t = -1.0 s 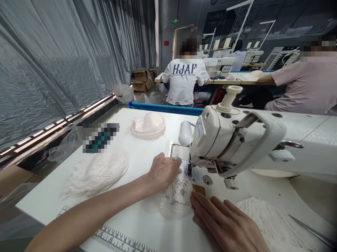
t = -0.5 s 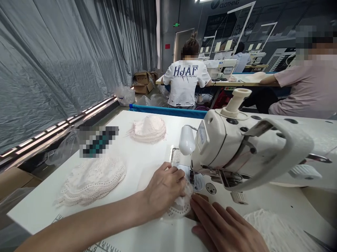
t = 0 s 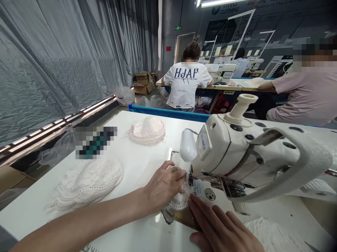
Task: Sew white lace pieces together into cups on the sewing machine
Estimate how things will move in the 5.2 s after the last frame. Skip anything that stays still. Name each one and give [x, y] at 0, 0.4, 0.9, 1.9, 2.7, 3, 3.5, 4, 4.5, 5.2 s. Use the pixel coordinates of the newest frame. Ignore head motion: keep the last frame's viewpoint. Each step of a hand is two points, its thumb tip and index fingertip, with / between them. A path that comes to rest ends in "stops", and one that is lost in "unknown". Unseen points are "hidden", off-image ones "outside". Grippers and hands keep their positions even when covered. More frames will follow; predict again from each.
white lace cup piece with sheer lining: [181, 190] [182, 188] [184, 187] [181, 187] [182, 183] [182, 183] [181, 182] [180, 179] [179, 170] [181, 176]
left hand: [187, 185]/[181, 185] [182, 191]/[183, 198] [187, 211]/[174, 201] [167, 204]/[162, 214] [175, 211]/[169, 216] [174, 215]/[170, 217] [172, 218]/[169, 218] [174, 206]/[170, 211] [179, 198]/[173, 199] [188, 216]/[186, 203]
right hand: [196, 230]/[190, 200] [200, 231]/[191, 207] [198, 231]/[190, 205] [198, 237]/[189, 206] [200, 233]/[193, 207] [200, 230]/[194, 204] [198, 234]/[193, 205] [199, 222]/[193, 199] [197, 222]/[191, 196] [199, 221]/[194, 196]

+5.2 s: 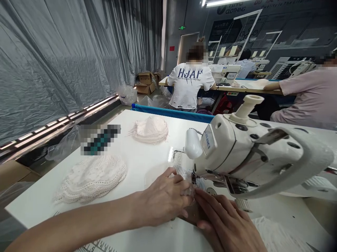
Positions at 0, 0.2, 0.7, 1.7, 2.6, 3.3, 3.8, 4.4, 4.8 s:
white lace cup piece with sheer lining: [184, 175] [182, 169] [182, 178] [182, 173] [182, 169] [189, 226] [194, 241] [191, 241] [189, 194]
left hand: [190, 214]/[188, 201] [191, 208]/[189, 197] [197, 222]/[183, 211] [193, 209]/[192, 200] [193, 204]/[189, 195] outside [191, 213]/[187, 210] [189, 209]/[193, 207] [184, 181]/[180, 186]
right hand: [200, 218]/[196, 195] [203, 212]/[198, 190] [201, 227]/[195, 207] [201, 221]/[195, 203] [202, 219]/[197, 197] [206, 218]/[204, 217] [215, 218]/[211, 214] [199, 231]/[195, 212] [203, 212]/[198, 185]

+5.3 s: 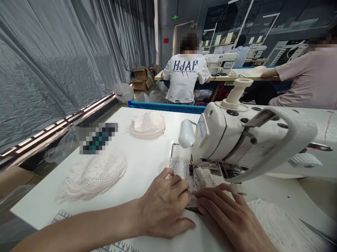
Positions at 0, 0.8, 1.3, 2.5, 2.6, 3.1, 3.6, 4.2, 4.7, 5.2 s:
white lace cup piece with sheer lining: [189, 178] [187, 177] [187, 177] [186, 167] [186, 167] [186, 169] [185, 166] [183, 204] outside outside
left hand: [192, 213]/[187, 201] [183, 187]/[186, 195] [186, 191]/[188, 196] [184, 180]/[186, 187] [186, 180]/[187, 187] [187, 184]/[184, 193] [185, 178]/[185, 187] [189, 232]/[193, 241] [200, 224]/[193, 230] outside
right hand: [206, 205]/[197, 203] [210, 208]/[195, 204] [205, 206]/[194, 202] [209, 199]/[201, 186] [205, 202]/[197, 184] [204, 204]/[196, 190] [209, 196]/[197, 185] [205, 229]/[196, 233] [209, 248]/outside outside

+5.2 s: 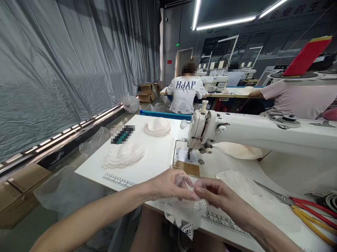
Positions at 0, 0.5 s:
left hand: [199, 198]/[192, 188] [193, 208]/[188, 203]
right hand: [194, 186]/[200, 200] [193, 194]/[200, 206]

